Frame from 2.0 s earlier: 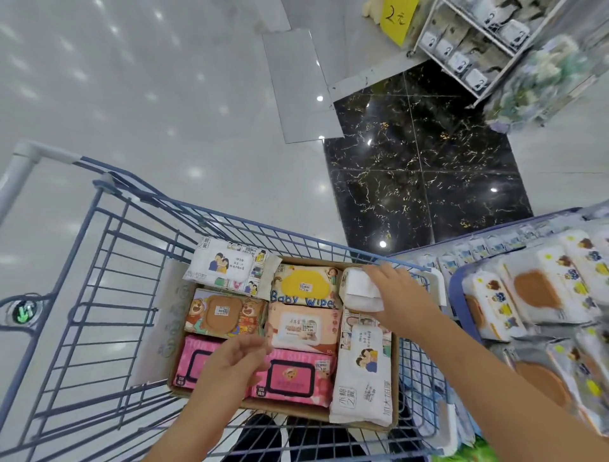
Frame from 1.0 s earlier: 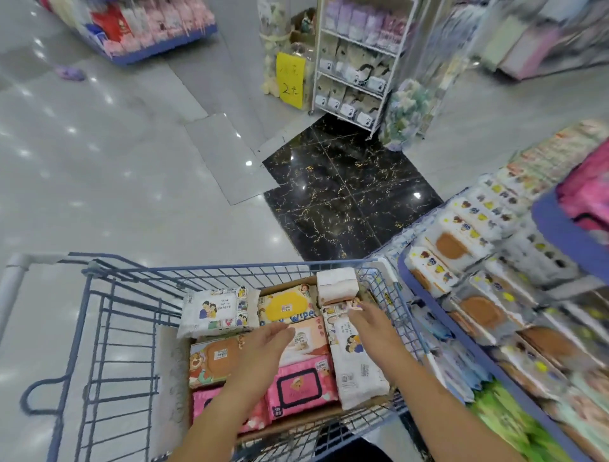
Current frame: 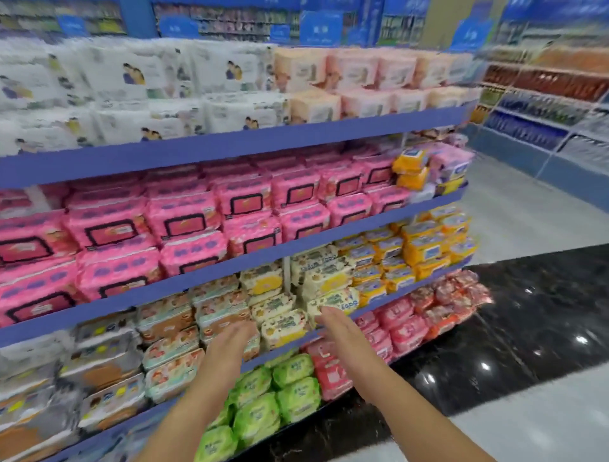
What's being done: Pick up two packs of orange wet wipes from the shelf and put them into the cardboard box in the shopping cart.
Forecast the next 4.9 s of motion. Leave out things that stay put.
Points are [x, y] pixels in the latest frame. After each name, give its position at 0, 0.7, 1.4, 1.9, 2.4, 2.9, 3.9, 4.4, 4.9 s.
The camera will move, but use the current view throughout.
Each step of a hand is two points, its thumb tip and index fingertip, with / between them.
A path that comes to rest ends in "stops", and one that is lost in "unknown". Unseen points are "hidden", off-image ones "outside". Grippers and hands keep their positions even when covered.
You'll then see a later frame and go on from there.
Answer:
orange wipes pack with blue lid: [410, 162] [410, 162] [412, 158] [383, 164] [384, 175] [386, 189] outside hidden hidden
orange wipes pack with blue lid: [412, 179] [412, 179] [412, 179] [412, 176] [425, 184] [421, 185] [284, 419] outside outside
left hand: [258, 312]/[259, 314] [408, 163]/[407, 169] [409, 153]/[407, 160] [381, 160]/[377, 162] [381, 169]/[375, 174] [384, 184]/[378, 187] outside unknown
right hand: [327, 302]/[324, 301] [449, 179]/[441, 180] [438, 169]/[432, 175] [408, 171]/[408, 185] [436, 179]/[430, 182] [432, 177]/[424, 182] [304, 407]/[265, 386] outside outside

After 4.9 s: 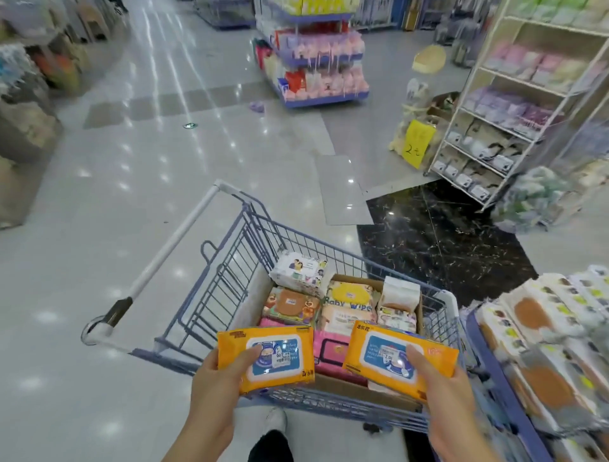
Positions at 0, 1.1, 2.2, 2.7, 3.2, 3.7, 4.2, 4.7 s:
white wipes pack with cartoon couple: [301, 271] [301, 271] [302, 271] [296, 263] [268, 256] [263, 271] [270, 284] [276, 276]
orange wipes pack with blue lid: [267, 357] [296, 297] [294, 297] [294, 297] [296, 301] [328, 323] [331, 325] [329, 316]
orange wipes pack with blue lid: [400, 359] [355, 297] stops
left hand: [259, 351]/[250, 343] [287, 279]/[283, 293] [303, 263]/[295, 271] [296, 256]/[289, 259] [265, 255]/[262, 247] [261, 269]/[258, 261] [267, 280]/[265, 276] [275, 272]/[272, 267]
right hand: [406, 342]/[421, 344] [360, 279]/[370, 281] [347, 343]/[358, 349] [323, 314]/[335, 321] [301, 293]/[306, 298] [324, 307]/[333, 288] [320, 333]/[324, 349] [329, 315]/[327, 323]

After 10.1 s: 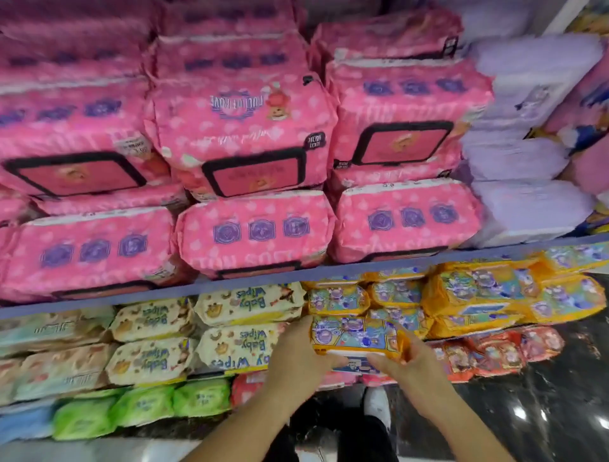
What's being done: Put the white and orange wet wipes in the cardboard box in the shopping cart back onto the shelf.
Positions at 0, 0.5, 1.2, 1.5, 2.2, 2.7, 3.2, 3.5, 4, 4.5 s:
orange wipes pack with blue lid: [357, 343] [347, 297] [342, 293] [341, 293] [341, 297] [341, 297] hidden hidden hidden hidden
left hand: [355, 361]/[332, 321] [333, 304]/[311, 283] [314, 289]/[322, 301] [314, 287]/[321, 299] [328, 318]/[317, 307] [149, 460]/[158, 414] outside unknown
right hand: [362, 358]/[380, 319] [357, 300]/[366, 276] [366, 285]/[359, 299] [363, 284]/[358, 300] [384, 318]/[386, 305] [279, 415]/[286, 372] outside unknown

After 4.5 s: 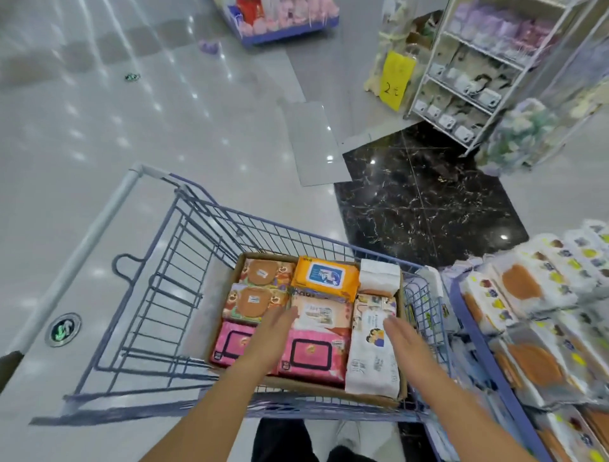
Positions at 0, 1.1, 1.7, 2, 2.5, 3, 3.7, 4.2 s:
orange wipes pack with blue lid: [325, 277] [311, 269] [295, 274] [292, 299] [292, 310] [314, 290] [369, 262] [419, 272]
white wipes pack with orange bear lid: [379, 276] [369, 270] [391, 293] [381, 321] [371, 315] [381, 321] [455, 307] [531, 282]
left hand: [293, 304]/[284, 301] [310, 263]/[299, 270] [297, 272]/[285, 264] [293, 299]/[280, 284] [294, 310]/[278, 287] [322, 287]/[305, 277] [370, 263]/[360, 251] [426, 273]/[401, 258]
right hand: [387, 319]/[388, 312] [369, 280]/[380, 260] [408, 298]/[403, 298] [390, 310]/[394, 312] [368, 324]/[382, 326] [386, 340]/[396, 347] [472, 322]/[500, 312] [526, 301]/[563, 289]

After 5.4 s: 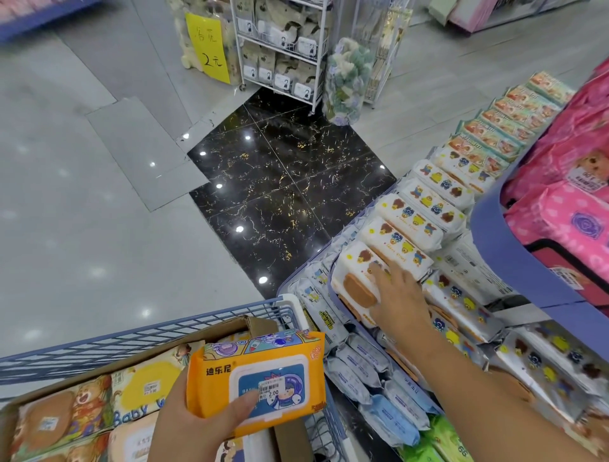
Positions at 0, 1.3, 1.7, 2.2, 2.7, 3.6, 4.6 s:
orange wipes pack with blue lid: [257, 383] outside hidden hidden hidden hidden outside
left hand: [256, 382]/[219, 357] outside unknown
right hand: [374, 306]/[382, 267] outside unknown

